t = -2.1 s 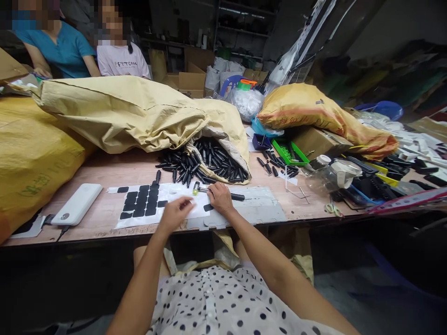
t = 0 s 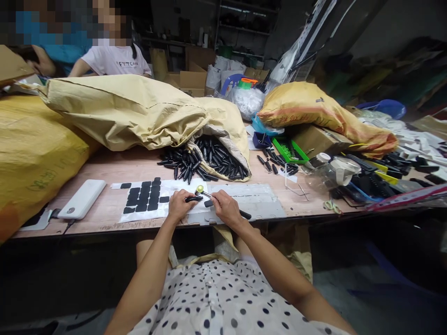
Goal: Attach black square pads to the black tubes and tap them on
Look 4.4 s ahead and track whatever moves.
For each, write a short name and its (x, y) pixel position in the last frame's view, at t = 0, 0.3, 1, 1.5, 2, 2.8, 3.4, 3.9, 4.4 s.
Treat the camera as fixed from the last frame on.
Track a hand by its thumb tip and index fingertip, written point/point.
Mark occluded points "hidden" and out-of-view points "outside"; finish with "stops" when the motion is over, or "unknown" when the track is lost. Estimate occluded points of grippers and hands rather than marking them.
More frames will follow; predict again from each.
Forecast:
small hammer with yellow-green face and black grip: (222, 202) (219, 202) (219, 188) (218, 187) (219, 187) (218, 187) (218, 187) (223, 192) (225, 201)
black plastic tube: (193, 198) (194, 198) (193, 200) (203, 220) hidden hidden hidden hidden hidden
black plastic tube: hidden hidden hidden hidden hidden (170, 171) (193, 197) stops
left hand: (195, 201)/(196, 198) (195, 201)/(195, 199) (195, 203)/(195, 200) (203, 221)/(206, 218) (197, 252)/(202, 247) (178, 172)/(175, 172) (195, 199)/(195, 196) stops
right hand: (211, 198)/(207, 199) (207, 198)/(205, 199) (208, 185)/(207, 185) (207, 184)/(207, 184) (207, 184)/(207, 184) (207, 185)/(207, 184) (206, 185)/(206, 184) (212, 187)/(208, 186) (211, 197)/(208, 195)

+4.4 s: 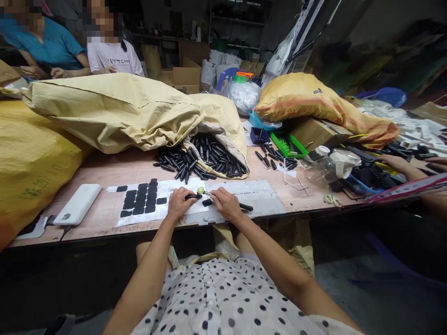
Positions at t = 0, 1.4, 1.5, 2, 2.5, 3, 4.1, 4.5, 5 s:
small hammer with yellow-green face and black grip: (223, 199) (217, 184) (217, 184) (216, 185) (216, 185) (216, 186) (223, 196) (218, 198) (219, 187)
black plastic tube: (192, 196) (198, 208) (205, 226) hidden hidden hidden hidden hidden hidden
black plastic tube: hidden hidden hidden hidden hidden (154, 157) (191, 197) stops
left hand: (194, 198)/(195, 195) (201, 210)/(201, 208) (207, 228)/(210, 226) (201, 249)/(204, 246) (154, 161)/(156, 158) (159, 156)/(155, 153) (192, 199)/(194, 195) stops
right hand: (210, 195)/(207, 193) (203, 182)/(203, 182) (203, 182)/(203, 182) (203, 182)/(203, 182) (204, 184)/(203, 183) (203, 185)/(203, 183) (209, 192)/(206, 191) (204, 195)/(202, 194) (205, 186)/(204, 185)

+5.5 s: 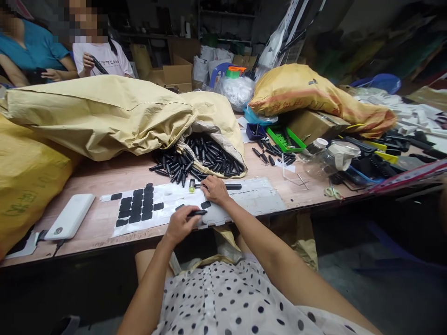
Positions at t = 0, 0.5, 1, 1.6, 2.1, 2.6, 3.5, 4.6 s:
small hammer with yellow-green face and black grip: (214, 186) (214, 186) (214, 187) (213, 187) (215, 187) (222, 198) (215, 189) (214, 189)
black plastic tube: hidden hidden hidden (159, 174) (190, 199) (189, 198) (189, 200) hidden
left hand: (199, 216)/(200, 213) (197, 256)/(201, 252) (156, 172)/(158, 172) (164, 176)/(161, 176) (192, 201)/(192, 197) (193, 200)/(192, 198) (192, 201)/(192, 200) (202, 258)/(203, 257)
right hand: (200, 187)/(199, 185) (200, 187)/(199, 185) (200, 187)/(200, 186) (200, 187)/(199, 185) (201, 187)/(199, 186) (207, 195)/(203, 194) (202, 190)/(200, 189) (200, 190)/(199, 188)

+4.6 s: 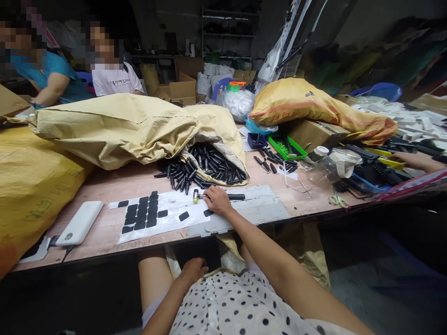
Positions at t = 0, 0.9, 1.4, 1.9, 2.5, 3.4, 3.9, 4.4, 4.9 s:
small hammer with yellow-green face and black grip: (217, 196) (218, 197) (218, 197) (226, 202) (225, 209) (217, 194) stops
black plastic tube: hidden (170, 181) (189, 206) (193, 209) (194, 207) (194, 210) (210, 256) hidden hidden
left hand: (205, 268)/(207, 267) (174, 181)/(171, 182) (190, 207)/(190, 204) (194, 210)/(194, 208) (195, 209)/(196, 207) (196, 210)/(196, 207) (211, 257)/(213, 253) (207, 265)/(210, 259) (163, 177)/(165, 172)
right hand: (203, 197)/(202, 196) (203, 198)/(202, 196) (205, 197)/(202, 196) (211, 198)/(206, 197) (209, 206)/(204, 204) (203, 194)/(201, 192) stops

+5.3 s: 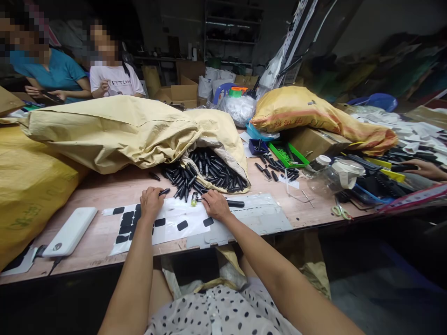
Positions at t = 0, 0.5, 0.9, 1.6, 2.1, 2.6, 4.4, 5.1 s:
small hammer with yellow-green face and black grip: (217, 201) (216, 200) (223, 206) (224, 215) (217, 214) (220, 203) stops
black plastic tube: (162, 193) (188, 213) (190, 212) (190, 212) (190, 212) (191, 213) hidden hidden
black plastic tube: (155, 176) (155, 176) (155, 176) (155, 176) (155, 176) (155, 176) hidden (190, 211)
left hand: (163, 194)/(164, 191) (190, 215)/(192, 210) stops
right hand: (202, 200)/(200, 199) (202, 199)/(200, 197) (208, 201)/(204, 200) (207, 211)/(203, 209) (200, 210)/(197, 209) (205, 202)/(202, 200) stops

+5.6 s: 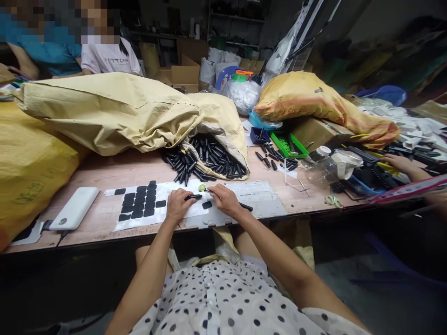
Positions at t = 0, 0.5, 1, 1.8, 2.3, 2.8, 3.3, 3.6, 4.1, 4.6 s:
small hammer with yellow-green face and black grip: (224, 197) (221, 199) (218, 191) (213, 187) (213, 187) (213, 187) (213, 187) (213, 186) (213, 186) (220, 195)
black plastic tube: (193, 197) (193, 195) (193, 198) (205, 233) hidden hidden hidden hidden hidden hidden
black plastic tube: hidden hidden hidden hidden hidden (179, 178) (180, 177) (182, 190) (188, 197) (190, 196)
left hand: (193, 198)/(194, 195) (194, 197)/(195, 195) (195, 198)/(194, 195) (205, 234)/(206, 230) (198, 247)/(202, 241) (181, 180)/(181, 179) (180, 180)/(181, 178) (181, 194)/(182, 190) (191, 198)/(191, 194) (193, 197)/(192, 194)
right hand: (210, 193)/(204, 189) (207, 195)/(201, 192) (203, 188)/(198, 186) (200, 186)/(198, 186) (200, 186)/(198, 185) (199, 186)/(198, 186) (199, 186)/(197, 185) (199, 186)/(198, 185) (200, 186)/(200, 185) (205, 192)/(201, 191)

